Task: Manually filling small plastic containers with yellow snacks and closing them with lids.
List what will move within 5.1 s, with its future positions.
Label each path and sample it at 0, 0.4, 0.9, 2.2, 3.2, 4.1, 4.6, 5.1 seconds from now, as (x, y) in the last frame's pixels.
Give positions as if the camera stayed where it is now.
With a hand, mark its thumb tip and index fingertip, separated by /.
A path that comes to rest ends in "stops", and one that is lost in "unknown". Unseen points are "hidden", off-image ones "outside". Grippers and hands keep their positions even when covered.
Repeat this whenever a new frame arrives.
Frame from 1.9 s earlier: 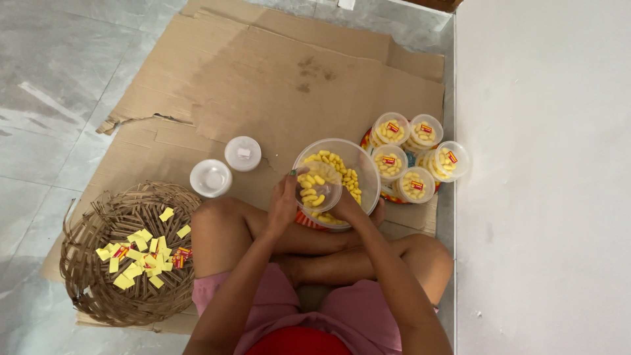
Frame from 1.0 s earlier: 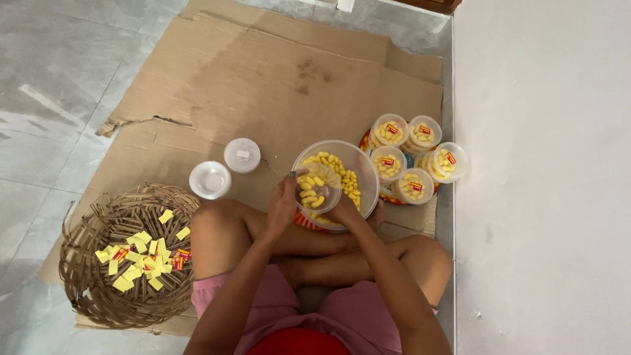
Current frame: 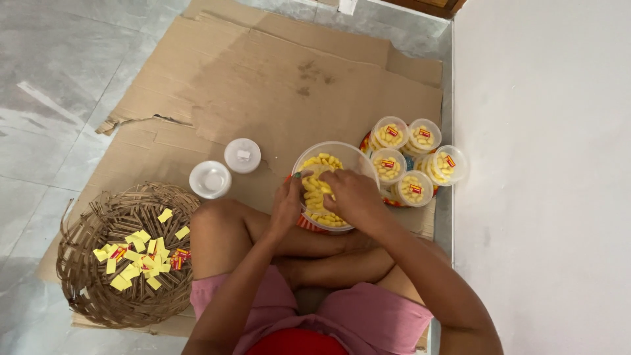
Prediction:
right hand: (327, 197)/(325, 180) (327, 201)/(323, 185) (331, 199)/(324, 189) (326, 200)/(323, 191) (323, 196)/(323, 191) (327, 196)/(327, 190) (332, 183)/(331, 171) (310, 200)/(304, 188)

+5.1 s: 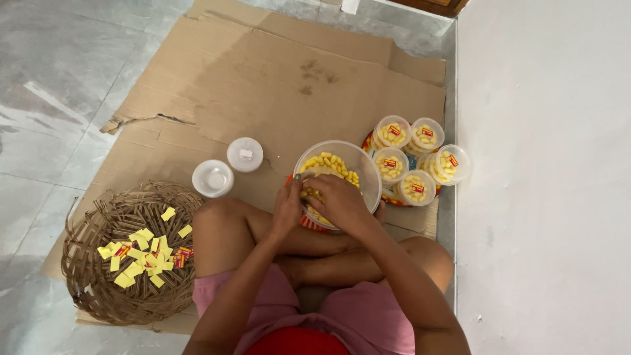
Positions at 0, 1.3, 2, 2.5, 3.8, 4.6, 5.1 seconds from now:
yellow snack piece: hidden hidden hidden hidden hidden (353, 169) (316, 182)
left hand: (304, 183)/(310, 187) (292, 173)/(311, 168) (290, 173)/(310, 170) (293, 173)/(311, 170) (294, 174)/(310, 172) (298, 175)/(315, 177) (304, 173)/(316, 188)
right hand: (312, 200)/(306, 187) (345, 200)/(340, 191) (332, 209)/(335, 203) (332, 220)/(340, 218) (317, 211)/(320, 192) (354, 184)/(356, 171) (320, 197)/(327, 190)

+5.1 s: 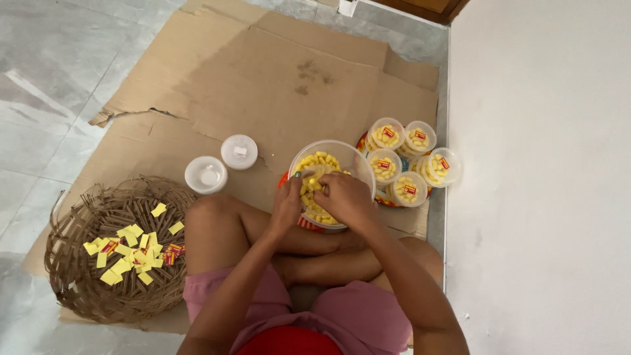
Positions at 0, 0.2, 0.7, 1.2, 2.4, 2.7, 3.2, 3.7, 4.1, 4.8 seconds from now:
left hand: (301, 172)/(312, 188) (302, 173)/(312, 190) (302, 176)/(311, 193) (300, 176)/(309, 191) (292, 172)/(308, 171) (290, 174)/(308, 171) (290, 173)/(302, 179) stops
right hand: (316, 196)/(323, 190) (315, 196)/(319, 189) (321, 186)/(317, 177) (325, 181)/(319, 176) (340, 207)/(342, 202) (333, 203)/(335, 198) (343, 199)/(346, 195) (349, 215)/(350, 205) (352, 213)/(354, 202) (350, 209)/(353, 203)

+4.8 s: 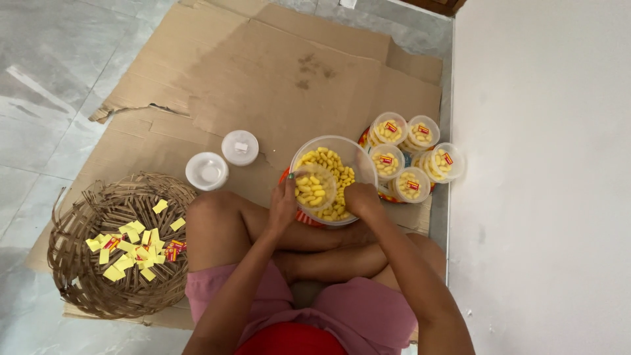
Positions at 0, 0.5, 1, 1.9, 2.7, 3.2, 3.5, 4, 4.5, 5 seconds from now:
right hand: (351, 206)/(355, 200) (339, 175)/(340, 167) (312, 205)/(323, 203) (324, 194)/(324, 192) (347, 194)/(344, 195) (348, 199)/(350, 199) (348, 199)/(350, 200) (353, 202)/(351, 200) (355, 199)/(351, 200) (358, 207)/(354, 200)

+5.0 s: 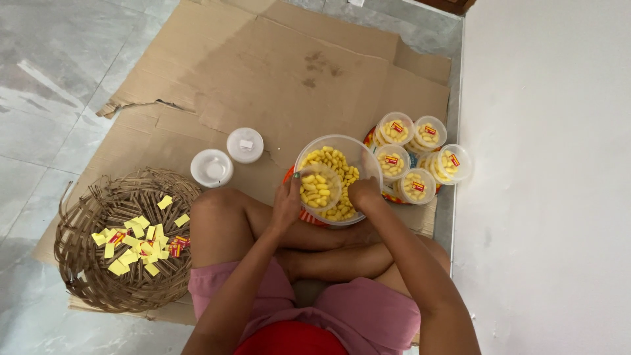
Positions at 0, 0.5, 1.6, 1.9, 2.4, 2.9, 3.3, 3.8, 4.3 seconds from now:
right hand: (362, 206)/(359, 199) (357, 196)/(364, 189) (322, 195)/(322, 191) (320, 193)/(325, 194) (358, 174)/(357, 174) (347, 182)/(341, 180) (343, 187)/(339, 185) (337, 193)/(341, 191) (343, 192)/(339, 189)

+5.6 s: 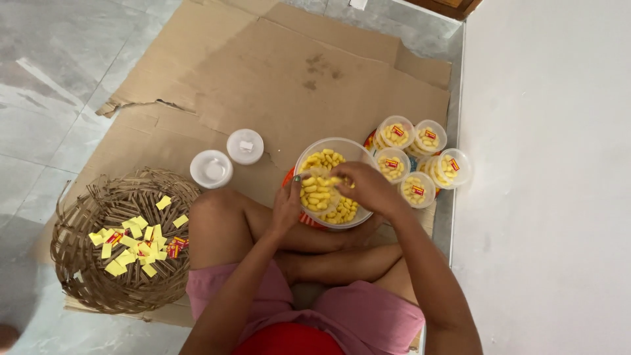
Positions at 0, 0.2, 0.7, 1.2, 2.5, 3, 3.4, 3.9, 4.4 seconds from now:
right hand: (340, 188)/(332, 175) (335, 200)/(326, 191) (333, 192)/(324, 188) (327, 188)/(326, 191) (335, 161)/(337, 156) (333, 159)/(334, 154) (335, 163)/(332, 154) (331, 168)/(334, 158) (341, 164)/(342, 154)

